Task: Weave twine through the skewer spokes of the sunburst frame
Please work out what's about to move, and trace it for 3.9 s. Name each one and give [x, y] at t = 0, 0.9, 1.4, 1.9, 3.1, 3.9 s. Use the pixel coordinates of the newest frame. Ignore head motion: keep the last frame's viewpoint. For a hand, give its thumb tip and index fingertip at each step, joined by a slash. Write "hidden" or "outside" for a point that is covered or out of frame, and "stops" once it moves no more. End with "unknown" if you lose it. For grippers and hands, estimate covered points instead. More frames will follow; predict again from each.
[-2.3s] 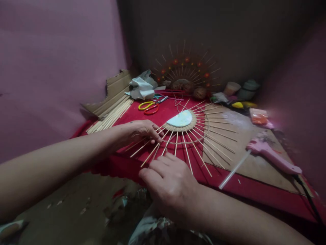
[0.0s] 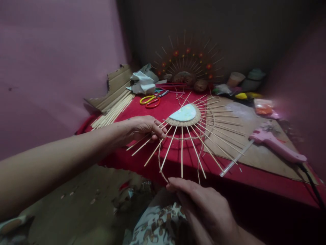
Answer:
skewer sunburst frame with pale half-circle hub: [184, 123] [182, 121] [181, 120] hidden [179, 118] [185, 118]
jute twine strand: [163, 176] [197, 157] [192, 157] [188, 159] [182, 183] [179, 180]
left hand: [165, 140]/[166, 135] [162, 137]/[162, 133] [162, 128]/[161, 124] unknown
right hand: [184, 199]/[171, 185] [215, 163]/[212, 161] [211, 165]/[208, 160] [205, 164]/[200, 158] [192, 159]/[181, 160] [231, 115]/[226, 115]

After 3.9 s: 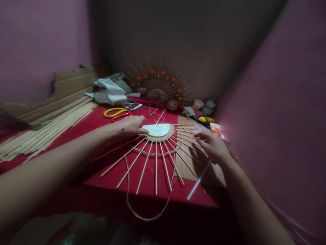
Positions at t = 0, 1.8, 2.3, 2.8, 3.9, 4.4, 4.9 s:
skewer sunburst frame with pale half-circle hub: [157, 139] hidden [134, 121] [131, 115] [128, 131] [130, 130] [143, 131]
jute twine strand: [148, 219] [149, 209] [152, 205] [145, 197] [179, 150] [163, 116] [159, 118]
right hand: [197, 139]/[193, 138] [192, 116]/[193, 115] [194, 131]/[191, 124] [152, 198]/[142, 198] [198, 148]/[191, 145] [180, 104]/[180, 105] [171, 110]/[166, 108]

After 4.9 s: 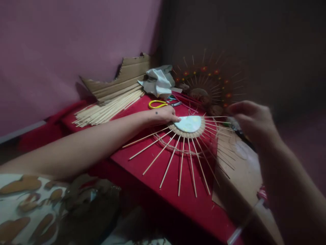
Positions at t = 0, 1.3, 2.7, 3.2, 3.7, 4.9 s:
skewer sunburst frame with pale half-circle hub: [188, 134] [183, 139] [185, 142] stops
jute twine strand: [214, 126] [176, 154] [165, 177] [179, 159] [191, 154] [191, 155]
left hand: [179, 121]/[172, 122] [164, 116]/[164, 114] [165, 163]/[166, 164] [164, 162]/[166, 163] [160, 152]/[166, 134] [141, 144]/[144, 142]
right hand: [227, 118]/[221, 114] [182, 164]/[179, 166] unknown

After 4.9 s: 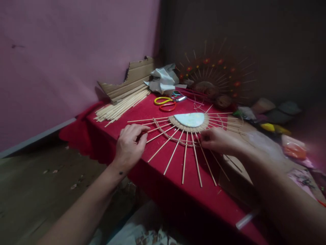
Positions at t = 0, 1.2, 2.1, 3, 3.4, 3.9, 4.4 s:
jute twine strand: [196, 144] [199, 143] [189, 164] [183, 182] [205, 158] [213, 143] [218, 143]
left hand: [147, 133]/[150, 131] [177, 146]/[185, 141] [178, 150]/[183, 150] [180, 152]/[180, 152] [179, 152]/[182, 147] [178, 150]/[182, 143] [196, 148]/[198, 146]
right hand: [205, 144]/[206, 146] [207, 144]/[205, 147] [201, 170]/[195, 173] [196, 197]/[193, 198] [218, 160]/[213, 163] [223, 141]/[220, 144] [229, 149]/[224, 151]

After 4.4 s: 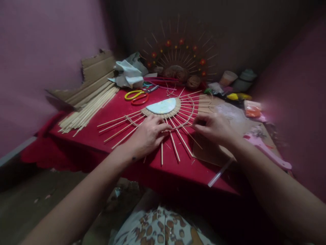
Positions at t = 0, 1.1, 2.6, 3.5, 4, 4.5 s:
jute twine strand: [187, 122] [186, 148] [191, 126] [196, 121] [201, 127] [196, 148]
left hand: [169, 133]/[172, 130] [172, 132]/[169, 136] [168, 128]/[166, 131] [174, 127]/[178, 127] [173, 127]/[180, 123] [174, 128]/[180, 124]
right hand: [197, 126]/[194, 129] [196, 160]/[195, 166] [200, 126]/[196, 129] [204, 121]/[199, 123] [209, 128]/[209, 130] [207, 156]/[206, 161]

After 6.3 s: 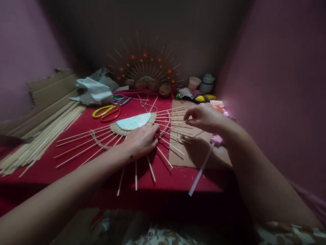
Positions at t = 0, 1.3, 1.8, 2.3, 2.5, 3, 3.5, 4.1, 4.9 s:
skewer sunburst frame with pale half-circle hub: [134, 131] [133, 134] [136, 133] [137, 131] [142, 133] [138, 136] [141, 130] [134, 126] [138, 127]
jute twine strand: [178, 125] [169, 110] [166, 133] [159, 136] [165, 138] [164, 144] [164, 140] [163, 134] [160, 136]
scissors with yellow and red handles: [110, 112] [110, 112] [110, 112] [110, 112] [110, 112] [113, 108] [111, 97] [105, 99] [105, 99]
left hand: [157, 137]/[157, 136] [154, 143]/[155, 144] [154, 147]/[157, 147] [150, 146]/[151, 148] [140, 125]/[143, 122] [108, 112]/[110, 107] [114, 95]/[110, 94] [139, 136]/[137, 140] [146, 145]/[148, 143]
right hand: [190, 122]/[186, 122] [174, 76]/[172, 84] [150, 114]/[157, 119] [150, 116]/[155, 120] [151, 117]/[155, 121] [150, 118]/[153, 121] [153, 114]/[155, 117] [175, 106]/[168, 107] [165, 134]/[166, 136]

